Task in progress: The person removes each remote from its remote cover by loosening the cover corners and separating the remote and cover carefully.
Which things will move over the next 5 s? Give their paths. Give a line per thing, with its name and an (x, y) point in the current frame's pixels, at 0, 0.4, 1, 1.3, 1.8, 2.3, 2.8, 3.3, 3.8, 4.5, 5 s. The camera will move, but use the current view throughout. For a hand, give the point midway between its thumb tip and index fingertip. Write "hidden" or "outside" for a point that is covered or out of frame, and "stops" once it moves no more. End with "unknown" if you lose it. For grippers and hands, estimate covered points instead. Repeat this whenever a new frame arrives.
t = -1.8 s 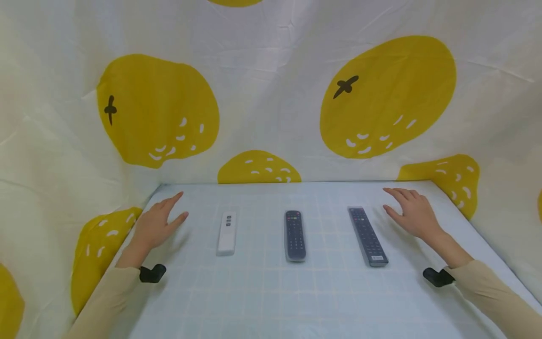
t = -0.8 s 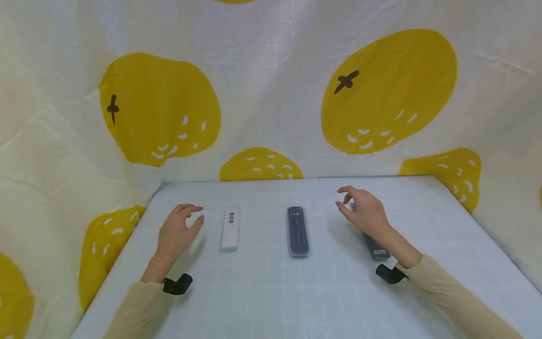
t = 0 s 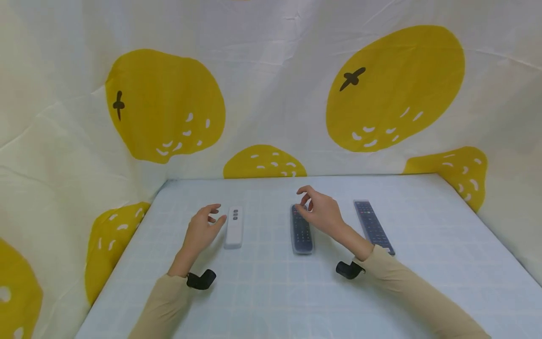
right hand: (297, 201) (281, 204) (262, 208) (256, 209) (245, 210) (241, 214) (240, 216) (239, 218) (240, 216) (241, 212) (242, 212)

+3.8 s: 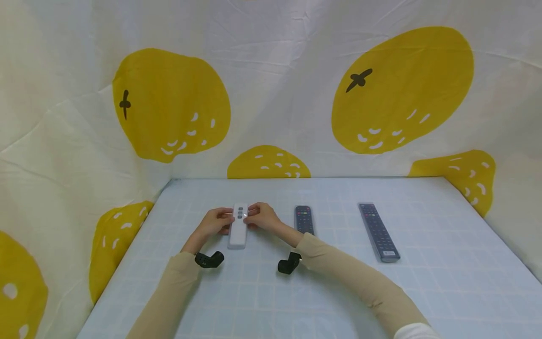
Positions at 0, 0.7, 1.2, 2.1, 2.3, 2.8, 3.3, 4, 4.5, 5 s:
white remote control: (239, 226) (241, 222) (241, 218) (240, 219) (239, 219) (237, 217) (234, 213) (234, 214) (235, 219) (238, 220)
clear silicone remote cover: (239, 226) (241, 222) (241, 218) (240, 219) (239, 219) (237, 217) (234, 213) (234, 214) (235, 219) (238, 220)
left hand: (232, 216) (232, 211) (232, 208) (230, 210) (229, 209) (226, 205) (221, 203) (226, 208) (227, 214) (229, 221)

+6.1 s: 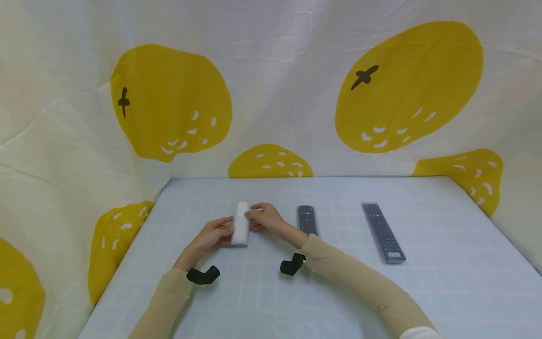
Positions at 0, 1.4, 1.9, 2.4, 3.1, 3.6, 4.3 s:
left hand: (232, 225) (231, 220) (234, 212) (236, 211) (235, 206) (233, 205) (232, 200)
right hand: (246, 213) (248, 213) (248, 210) (247, 211) (247, 208) (246, 206) (245, 202)

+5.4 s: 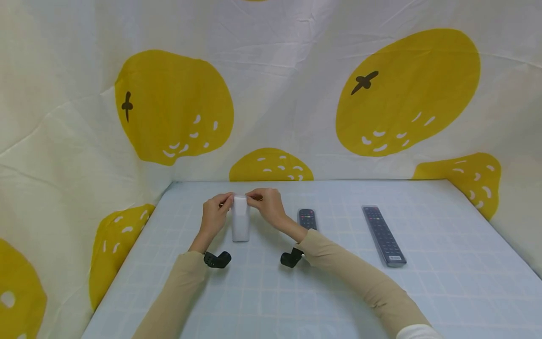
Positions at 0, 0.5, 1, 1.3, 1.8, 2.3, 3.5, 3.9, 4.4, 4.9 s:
left hand: (231, 195) (231, 194) (230, 196) (230, 198) (230, 199) (230, 200) (228, 215) (228, 215) (227, 219) (228, 221)
right hand: (244, 198) (246, 195) (245, 197) (244, 197) (245, 198) (245, 199) (247, 213) (248, 213) (246, 218) (247, 220)

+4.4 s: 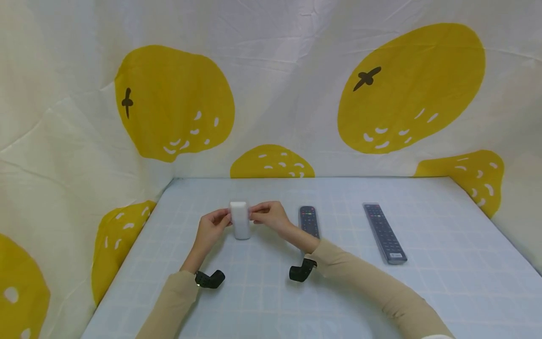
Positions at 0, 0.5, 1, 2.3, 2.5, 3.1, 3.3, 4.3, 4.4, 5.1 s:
left hand: (228, 216) (229, 218) (230, 219) (231, 224) (230, 225) (231, 224) (231, 227) stops
right hand: (247, 215) (248, 217) (248, 219) (248, 224) (248, 224) (247, 223) (248, 223) (246, 226) stops

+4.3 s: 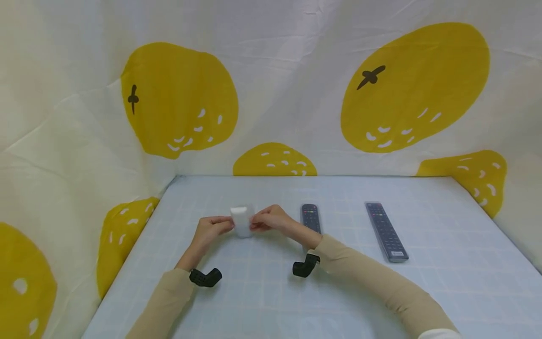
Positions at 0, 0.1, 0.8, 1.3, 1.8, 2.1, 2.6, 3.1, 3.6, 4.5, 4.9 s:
white remote control: (241, 220) (241, 220) (241, 221) (242, 220) (242, 221) (241, 222) (238, 228) (240, 233) (239, 242) stops

